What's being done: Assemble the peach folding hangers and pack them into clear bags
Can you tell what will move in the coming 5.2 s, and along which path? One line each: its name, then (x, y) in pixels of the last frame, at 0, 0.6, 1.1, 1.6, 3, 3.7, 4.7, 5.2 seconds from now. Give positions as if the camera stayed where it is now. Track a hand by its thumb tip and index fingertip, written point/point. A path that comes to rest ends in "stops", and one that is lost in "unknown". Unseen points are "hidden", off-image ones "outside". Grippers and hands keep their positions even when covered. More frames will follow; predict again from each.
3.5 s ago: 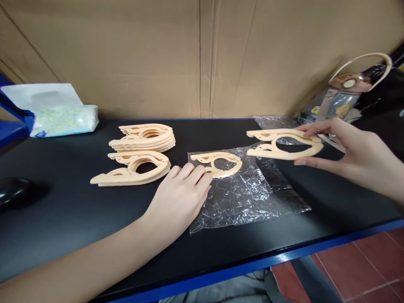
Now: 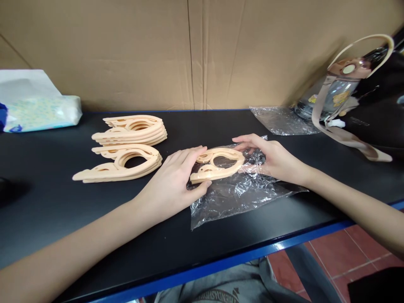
peach folding hanger: (218, 164) (216, 160) (216, 157) (216, 154) hidden (217, 156) stops
peach folding hanger: (122, 161) (122, 161) (122, 161) (122, 161) (118, 162) (222, 132) (252, 184) (232, 189)
clear plastic bag: (240, 182) (234, 178) (235, 179) (233, 176) (236, 184) stops
left hand: (208, 179)/(207, 151) (201, 172)/(197, 170) (205, 185)/(199, 176) (203, 182)/(202, 170) (216, 195)/(214, 169) (209, 182)/(211, 157) (220, 227)/(221, 163) (219, 224)/(220, 162)
right hand: (238, 172)/(230, 142) (236, 171)/(234, 143) (235, 169)/(235, 143) (235, 165)/(238, 144) (116, 182)/(123, 147) (227, 151)/(243, 122) (272, 193)/(263, 169) (260, 193)/(257, 169)

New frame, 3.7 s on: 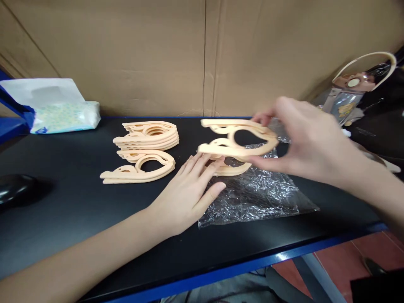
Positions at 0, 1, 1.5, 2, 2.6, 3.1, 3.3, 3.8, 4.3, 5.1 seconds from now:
peach folding hanger: (239, 139) (264, 189) (245, 194) (236, 196) (236, 203) stops
peach folding hanger: (141, 165) (141, 165) (141, 165) (141, 165) (141, 165) (141, 165) (141, 165) (141, 165) (242, 142) (289, 189)
left hand: (224, 186)/(224, 162) (235, 231)/(233, 168) (234, 227)/(232, 167) (234, 226)/(232, 168) (236, 228)/(233, 168) (235, 244)/(232, 180) (236, 245)/(233, 180) (236, 245)/(232, 181) (239, 242)/(234, 172) (239, 237)/(234, 173)
right hand: (244, 157)/(258, 130) (284, 200)/(274, 175) (272, 199)/(269, 175) (270, 202)/(264, 175) (278, 150)/(266, 140) (146, 184)/(151, 154) (143, 182)/(144, 153) (153, 171)/(149, 151) (257, 158)/(265, 140) (308, 207)/(316, 185)

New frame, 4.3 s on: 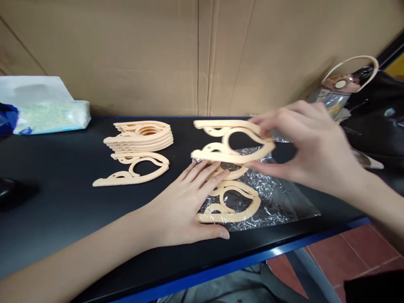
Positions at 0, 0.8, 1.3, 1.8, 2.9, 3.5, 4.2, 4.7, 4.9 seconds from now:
peach folding hanger: (235, 141) (282, 187) (285, 185) (270, 183) (260, 196) (239, 196) (232, 200) stops
clear plastic bag: (251, 192) (251, 192) (251, 192) (251, 192) (251, 192) (251, 192) (242, 187) stops
right hand: (249, 157)/(256, 139) (299, 204)/(306, 182) (305, 197)/(305, 171) (293, 192)/(292, 165) (290, 206)/(281, 185) (272, 202)/(276, 186) (265, 206)/(273, 182) (263, 202)/(272, 182) (264, 201)/(272, 183)

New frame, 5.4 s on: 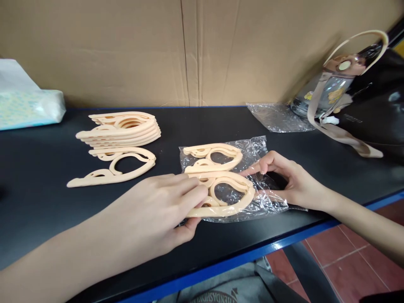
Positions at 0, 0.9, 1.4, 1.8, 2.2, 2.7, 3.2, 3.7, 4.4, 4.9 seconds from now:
peach folding hanger: (117, 166) (117, 166) (117, 166) (117, 166) (117, 166) (117, 166) (117, 166) (117, 166) (115, 174) (138, 151)
clear plastic bag: (231, 179) (231, 179) (231, 179) (232, 179) (238, 186) stops
left hand: (192, 203)/(195, 215) (198, 208)/(213, 166) (201, 207)/(211, 160) (201, 207)/(210, 158) (215, 226)/(213, 164) (217, 239)/(214, 167) unknown
right hand: (255, 196)/(266, 177) (252, 195)/(264, 178) (255, 195)/(268, 177) (256, 193)/(268, 179) (285, 142)/(297, 136) (253, 148)/(261, 132) (260, 151)/(272, 127) (179, 157)/(176, 147) (119, 189)/(127, 166) (158, 164)/(154, 145)

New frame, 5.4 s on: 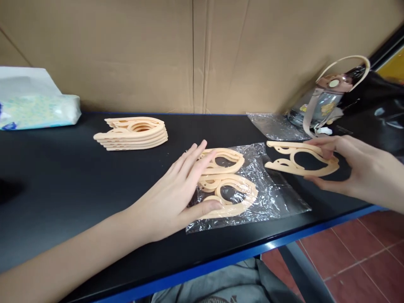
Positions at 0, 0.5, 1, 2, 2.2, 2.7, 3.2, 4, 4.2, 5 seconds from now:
peach folding hanger: (220, 160) (220, 160) (220, 160) (220, 160) (220, 160) (200, 152) (201, 152) (199, 150) (198, 151) (195, 151)
peach folding hanger: (226, 196) (226, 196) (226, 196) (226, 196) (226, 196) (210, 196) (193, 196) (196, 190) (197, 189) (202, 197)
peach folding hanger: (302, 158) (271, 173) (241, 174) (222, 172) (222, 172) (202, 167) (202, 169) (199, 168) stops
clear plastic bag: (240, 187) (240, 187) (240, 187) (240, 187) (240, 187) (219, 182) (207, 180) (204, 175) (199, 177) (200, 180)
left hand: (218, 205)/(216, 153) (216, 190)/(207, 152) (216, 192)/(206, 153) (219, 202)/(224, 165) (224, 224)/(234, 181) (238, 221)/(229, 180) (267, 224)/(244, 211) (223, 211)/(226, 211) (219, 215)/(211, 223) (216, 196)/(217, 168)
right hand: (306, 172)/(330, 163) (282, 188)/(298, 172) (265, 184)/(273, 168) (252, 167)/(249, 146) (263, 160)/(253, 160) (256, 154)/(244, 140) (233, 144)/(233, 144) (207, 147)/(209, 140) (204, 144)/(207, 139) (203, 145)/(209, 149)

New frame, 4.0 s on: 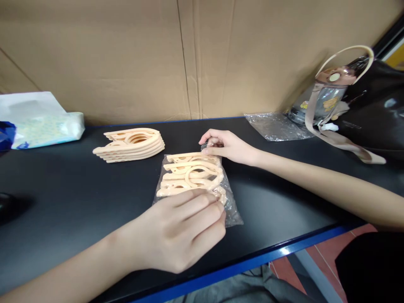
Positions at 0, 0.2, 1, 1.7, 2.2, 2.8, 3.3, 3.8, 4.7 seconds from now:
peach folding hanger: (193, 159) (192, 160) (190, 159) (189, 159) (195, 143) (199, 118) (198, 122) stops
peach folding hanger: (190, 201) (191, 199) (198, 206) (198, 206) (206, 174) (205, 134) (198, 138) stops
peach folding hanger: (193, 178) (190, 178) (193, 175) (193, 175) (199, 157) (198, 140) (198, 128) stops
clear plastic bag: (197, 185) (193, 187) (195, 189) (195, 188) (201, 162) (202, 128) stops
clear plastic bag: (276, 126) (276, 126) (276, 126) (276, 126) (276, 126) (277, 130) (288, 187) (238, 214) (212, 201)
left hand: (216, 223)/(221, 221) (211, 227)/(206, 234) (211, 205)/(212, 176) (204, 215)/(209, 181) (209, 182)/(215, 155) (211, 141)/(213, 127) (232, 184)/(242, 172) (212, 203)/(219, 177) (193, 203)/(195, 162)
right hand: (202, 154)/(204, 147) (199, 152)/(202, 146) (199, 152)/(206, 156) (199, 166)/(209, 161) (214, 152)/(212, 129) (270, 129)/(274, 137) (261, 146)/(272, 157) (269, 171)/(271, 173) (229, 197)/(216, 184)

